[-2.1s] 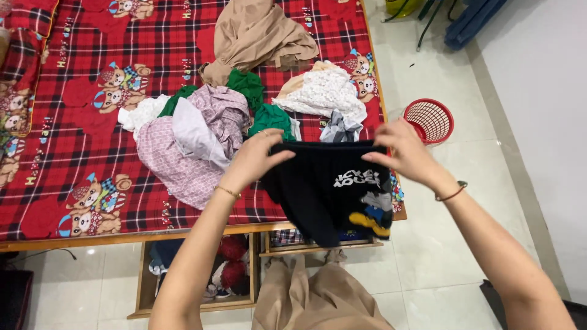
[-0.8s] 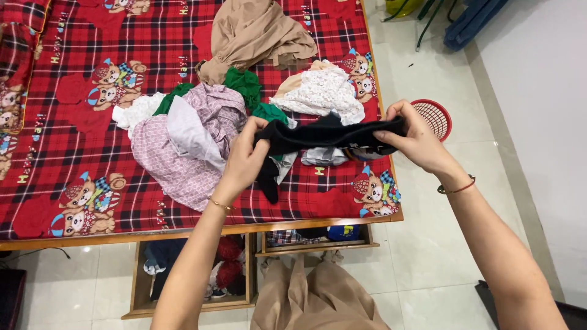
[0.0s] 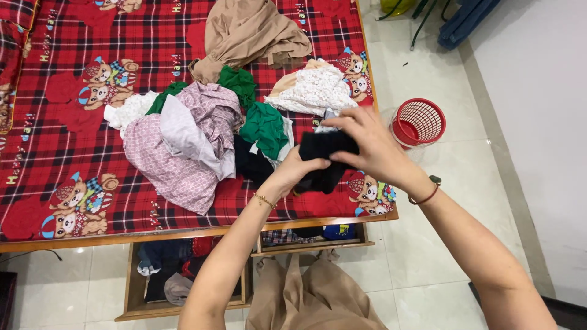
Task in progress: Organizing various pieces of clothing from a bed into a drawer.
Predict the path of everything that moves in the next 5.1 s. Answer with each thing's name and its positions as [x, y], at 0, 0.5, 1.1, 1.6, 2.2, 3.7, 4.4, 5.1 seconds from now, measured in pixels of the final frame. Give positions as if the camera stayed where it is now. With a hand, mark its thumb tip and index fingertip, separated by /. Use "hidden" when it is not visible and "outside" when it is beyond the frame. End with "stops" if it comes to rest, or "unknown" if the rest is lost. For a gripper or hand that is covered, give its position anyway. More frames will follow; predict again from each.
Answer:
black Mickey Mouse shorts: [326, 158] [312, 212] [335, 179] [320, 170] [323, 172] hidden hidden hidden
black Gucci Mickey T-shirt: [251, 162] [251, 162] [251, 162] [251, 162] [251, 162] [325, 192] [304, 207] [323, 174]
left hand: [326, 161]/[331, 149] [292, 218]/[293, 205] [269, 215]/[264, 205] [274, 235]/[271, 229] [261, 227]/[262, 225] [282, 208]/[287, 184] [279, 175]/[305, 174] [240, 187]/[242, 177]
right hand: [335, 153]/[326, 122] [311, 208]/[309, 192] [362, 171]/[365, 166] [315, 181]/[321, 173] [253, 175]/[256, 164] [357, 163]/[341, 165] [299, 234]/[319, 191] [394, 136]/[381, 139]

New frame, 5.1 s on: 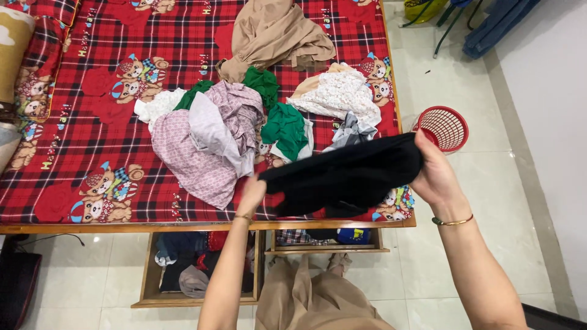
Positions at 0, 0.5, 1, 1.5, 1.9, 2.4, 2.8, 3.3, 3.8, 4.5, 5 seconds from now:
black Gucci Mickey T-shirt: [344, 174] [312, 198] [324, 212] [311, 183] [340, 175] [349, 170] [340, 219] [354, 193] [342, 177] [326, 208] [330, 207]
left hand: [264, 182]/[265, 173] [328, 180]/[341, 186] [305, 167]/[313, 148] [235, 156]/[241, 149] [289, 162]/[288, 152] [340, 189]/[342, 180] [330, 175]/[331, 177] [337, 180]/[333, 186] [283, 159]/[296, 154] [335, 191]/[318, 150] [337, 188]/[343, 186]
right hand: [419, 134]/[406, 137] [340, 194]/[334, 191] [334, 209]/[325, 206] [393, 167]/[374, 164] [390, 163]/[369, 144] [353, 177]/[356, 139] [350, 189]/[350, 155] [369, 195]/[360, 164] [406, 177]/[400, 161] [342, 170]/[337, 176] [366, 180]/[361, 183]

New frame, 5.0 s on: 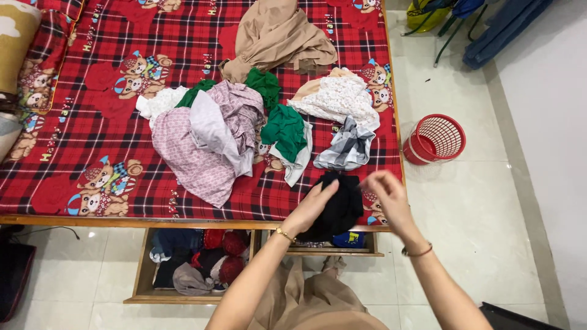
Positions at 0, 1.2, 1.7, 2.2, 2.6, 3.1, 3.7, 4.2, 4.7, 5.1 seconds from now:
black Gucci Mickey T-shirt: [332, 207] [328, 207] [337, 206] [323, 184] [358, 184] [347, 212] [335, 192] [327, 210] [316, 202] [313, 188]
left hand: [339, 188]/[345, 187] [327, 180]/[348, 187] [335, 191]/[319, 214] [342, 162]/[346, 179] [353, 204]/[347, 176] [356, 191]/[362, 182] [368, 211]/[370, 206] [327, 155]/[322, 166] [319, 195]/[320, 185] [275, 152]/[286, 134]
right hand: [368, 182]/[363, 185] [369, 190]/[361, 187] [359, 200]/[345, 199] [379, 178]/[401, 141] [372, 164]/[368, 152] [389, 155]/[392, 134] [347, 210]/[342, 205] [364, 293]/[354, 272] [341, 202]/[333, 184] [358, 181]/[361, 177]

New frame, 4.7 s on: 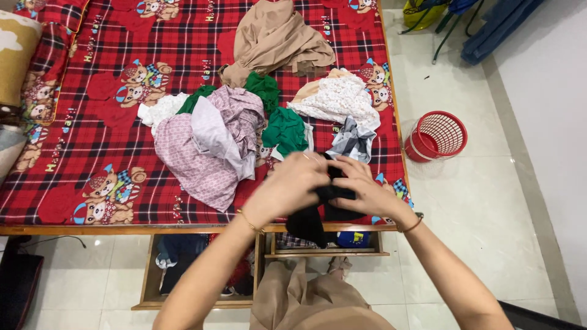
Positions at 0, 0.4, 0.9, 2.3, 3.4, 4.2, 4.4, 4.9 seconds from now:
black Gucci Mickey T-shirt: [314, 204] [311, 190] [317, 188] [341, 173] [329, 189] [315, 198] [311, 179] [313, 190]
left hand: [315, 197]/[316, 187] [271, 156]/[282, 137] [287, 156]/[290, 149] [289, 144]/[281, 140] [252, 201]/[247, 197] [248, 162]/[241, 158] [250, 171]/[241, 168] [260, 179]/[252, 181]
right hand: [338, 204]/[330, 185] [355, 182]/[358, 178] [346, 204]/[361, 199] [384, 142]/[383, 132] [407, 193]/[399, 181] [360, 150]/[361, 140] [358, 153]/[364, 145] [360, 170]/[365, 175]

